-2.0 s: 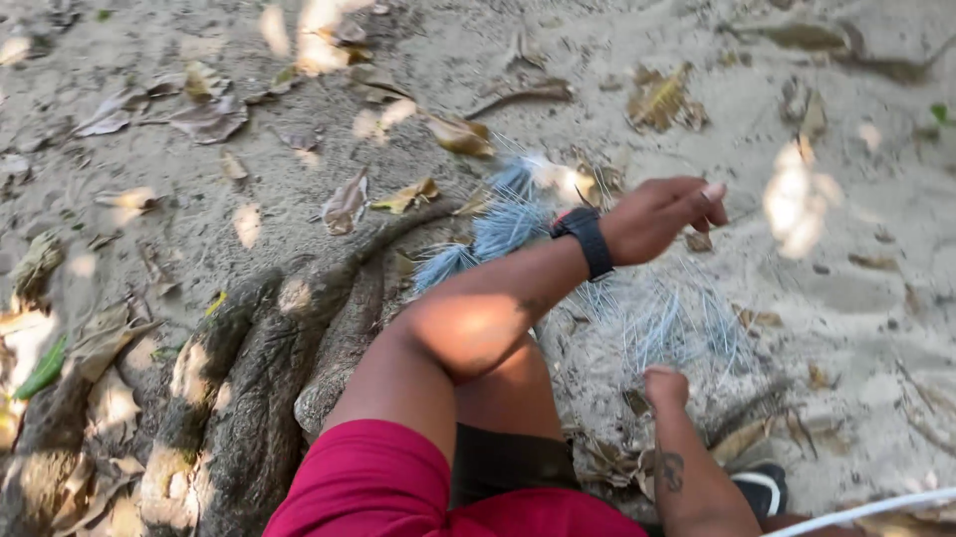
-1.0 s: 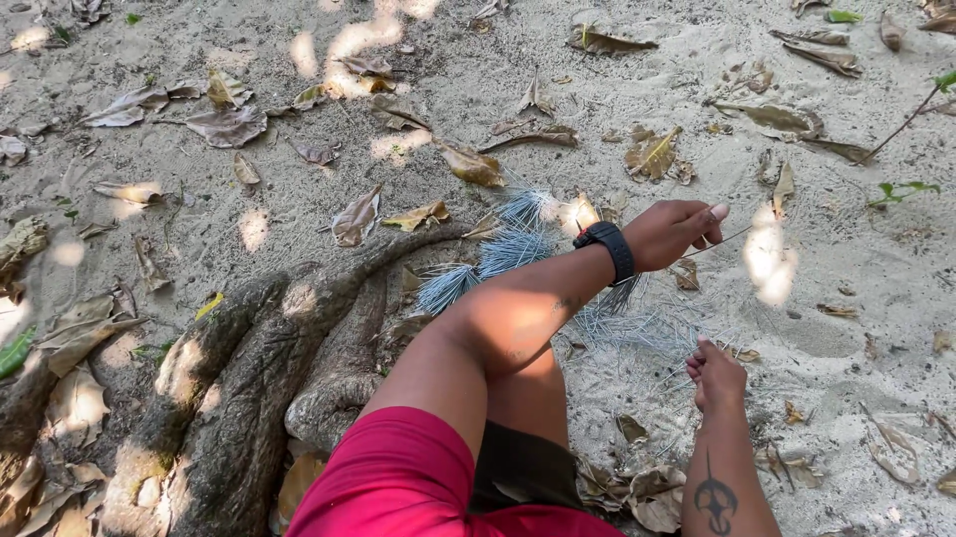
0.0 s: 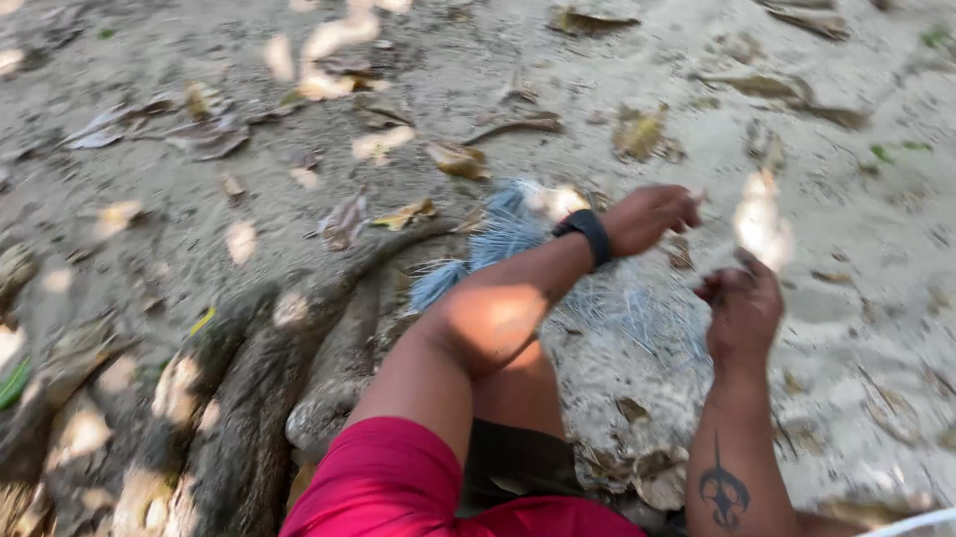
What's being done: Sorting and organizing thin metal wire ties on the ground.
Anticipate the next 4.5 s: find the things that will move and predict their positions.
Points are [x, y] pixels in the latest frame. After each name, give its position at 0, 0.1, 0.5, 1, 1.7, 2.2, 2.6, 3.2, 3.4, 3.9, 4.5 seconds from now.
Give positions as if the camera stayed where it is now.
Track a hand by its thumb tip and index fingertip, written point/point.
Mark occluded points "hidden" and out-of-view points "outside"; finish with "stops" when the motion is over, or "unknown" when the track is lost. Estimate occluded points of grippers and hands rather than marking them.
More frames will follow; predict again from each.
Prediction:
bunch of wire ties on a wire loop: [606, 272] [605, 268] [601, 255] [605, 258] [606, 258] [611, 261] [636, 216] [654, 245] [659, 253] [714, 281] [736, 329]
left hand: [697, 192]/[695, 227] [688, 187]/[691, 215] [678, 177]/[667, 217] [694, 176]/[662, 218] [694, 171]/[662, 214] [689, 174]/[664, 217] [664, 158]/[648, 191] [696, 176]/[695, 203] [707, 178]/[696, 198] [794, 197]/[768, 215] [793, 232]/[762, 255]
right hand: [731, 271]/[740, 252] [720, 263]/[726, 247] [679, 256]/[685, 238] [702, 264]/[708, 247] [656, 276]/[663, 258] [630, 283]/[631, 261] [627, 338]/[630, 333] [617, 307]/[621, 295] [648, 285]/[646, 273] [943, 317]/outside [873, 327]/[869, 299]

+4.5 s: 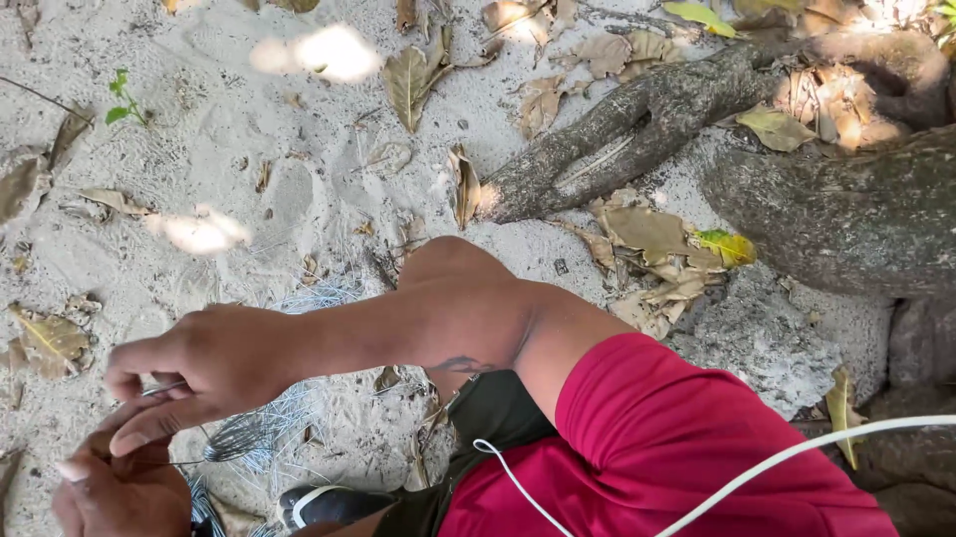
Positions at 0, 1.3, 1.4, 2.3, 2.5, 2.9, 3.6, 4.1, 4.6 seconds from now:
bunch of wire ties on a wire loop: [239, 437] hidden hidden hidden [189, 471] [207, 458] [207, 453] [172, 467] [182, 467]
small bunch of thin wire ties: hidden hidden hidden hidden [257, 298] [182, 308] [211, 322] [261, 329] [289, 291]
right hand: [150, 444]/[143, 399] [301, 377]/[297, 369] [261, 381]/[260, 374] [303, 326]/[307, 321] [257, 301]/[257, 293] [201, 299]/[202, 303] [201, 308]/[191, 309] [187, 271]/[186, 269] [291, 279]/[300, 280]

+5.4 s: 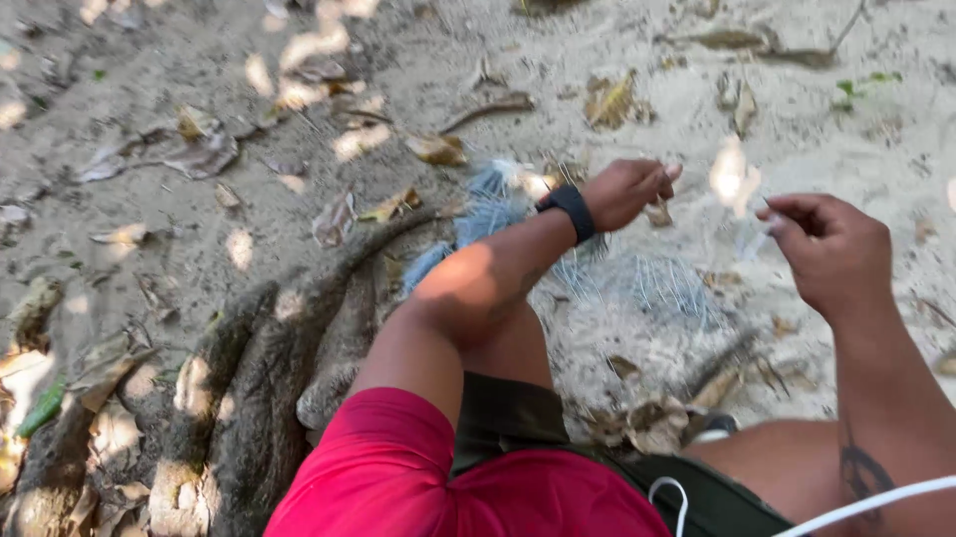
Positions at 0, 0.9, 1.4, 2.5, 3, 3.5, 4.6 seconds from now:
bunch of wire ties on a wire loop: [590, 249] [613, 215] [567, 140] [576, 171] [588, 190] [589, 196] [618, 187]
small bunch of thin wire ties: [757, 236] [693, 241] [672, 242] [655, 190] [658, 198] [661, 199] hidden
left hand: [673, 168]/[668, 197] [626, 120]/[658, 142] [525, 52]/[539, 98] [611, 117]/[625, 132] [637, 124]/[631, 168] [651, 135]/[627, 177] [660, 126]/[636, 167]
right hand: [777, 225]/[776, 209] [678, 276]/[669, 234] [679, 251]/[679, 238] [672, 164]/[662, 162] [658, 182]/[651, 181] [665, 177]/[657, 180] [610, 216]/[643, 177]

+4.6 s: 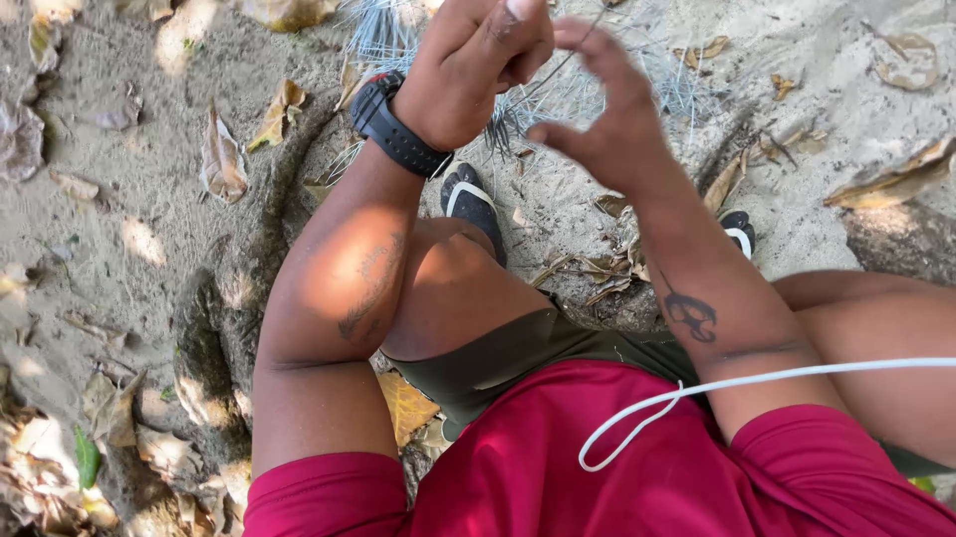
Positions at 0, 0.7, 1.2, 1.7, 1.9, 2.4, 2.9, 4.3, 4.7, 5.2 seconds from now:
bunch of wire ties on a wire loop: [502, 125] [659, 204] [752, 59] [781, 72] [795, 78] [804, 143] [809, 171] [806, 169] [862, 169] [825, 146]
left hand: [521, 5]/[522, 73] outside/[581, 35] [563, 80]/[537, 89] [647, 143]/[637, 155] [628, 201]/[599, 193] [620, 173]/[621, 172] outside [731, 50]/[747, 45] [581, 142]/[556, 131] [572, 173]/[569, 174]
right hand: [521, 144]/[552, 57] [635, 100]/[621, 138] [788, 37]/[749, 43] unknown

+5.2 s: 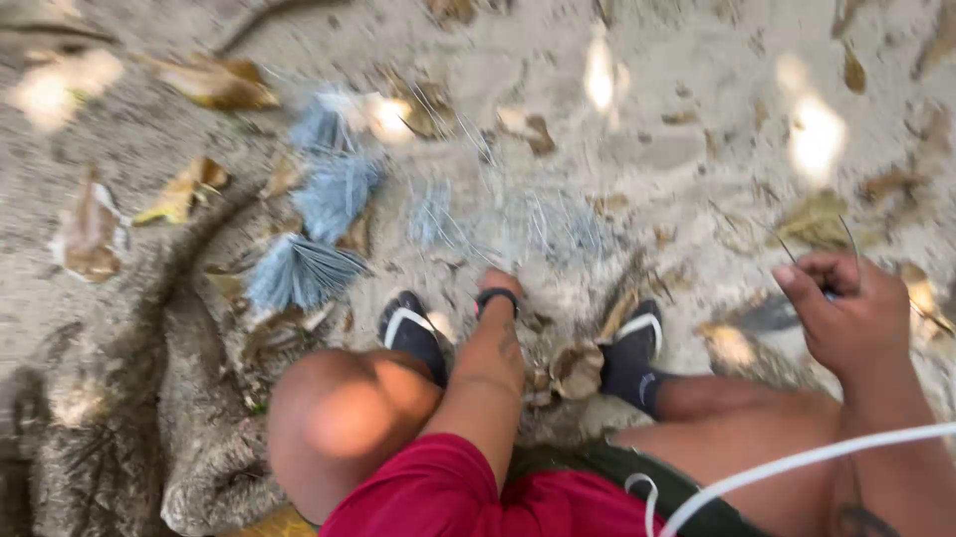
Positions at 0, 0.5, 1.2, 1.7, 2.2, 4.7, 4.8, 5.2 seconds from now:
bunch of wire ties on a wire loop: [769, 313] [789, 316] [764, 328] [740, 315] [778, 321] [766, 327] [752, 325] [751, 334]
left hand: [507, 273]/[502, 272] [585, 210]/[590, 203] [669, 219]/[686, 221] [695, 256]/[717, 248] [669, 235]/[677, 233] unknown
right hand: [787, 273]/[797, 275] [814, 264]/[819, 267] [781, 268]/[771, 261] [837, 253]/[833, 227] [827, 261]/[819, 268] [847, 353]/[833, 356] [810, 312]/[797, 316] [760, 275]/[755, 258]

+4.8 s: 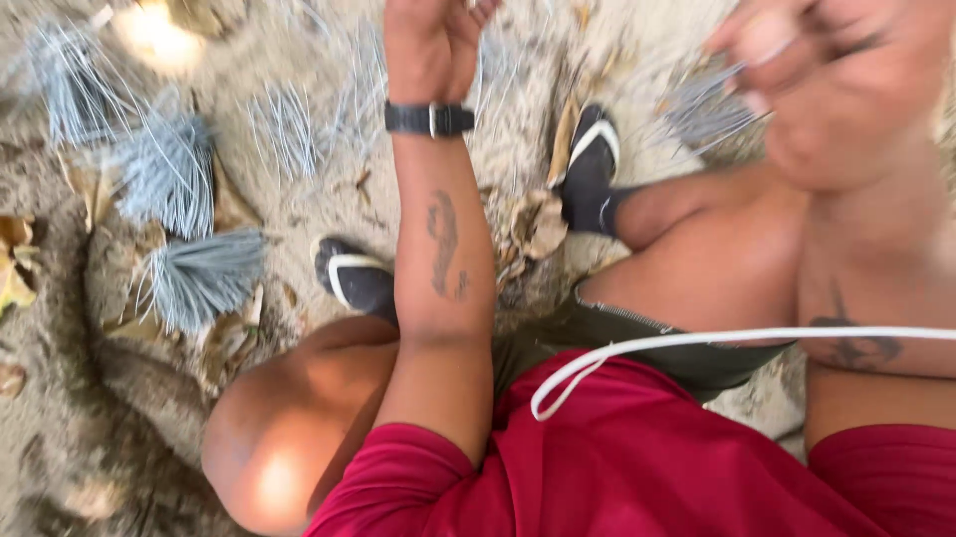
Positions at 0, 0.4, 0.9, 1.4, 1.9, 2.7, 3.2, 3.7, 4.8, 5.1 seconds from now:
bunch of wire ties on a wire loop: [717, 107] [704, 133] [698, 130] [699, 115] [704, 110] [700, 106] [693, 124] [714, 143] [688, 133] [679, 138]
few thin wire ties: hidden hidden hidden hidden hidden hidden outside [570, 5] outside outside
right hand: [788, 62]/[772, 73] [703, 44]/[695, 19] [714, 35]/outside [800, 10]/[767, 39] [761, 30]/[755, 52] [722, 42]/[722, 53] [687, 68]/[690, 77] [710, 36]/[694, 17] [672, 58]/[659, 25] [664, 61]/[651, 14]

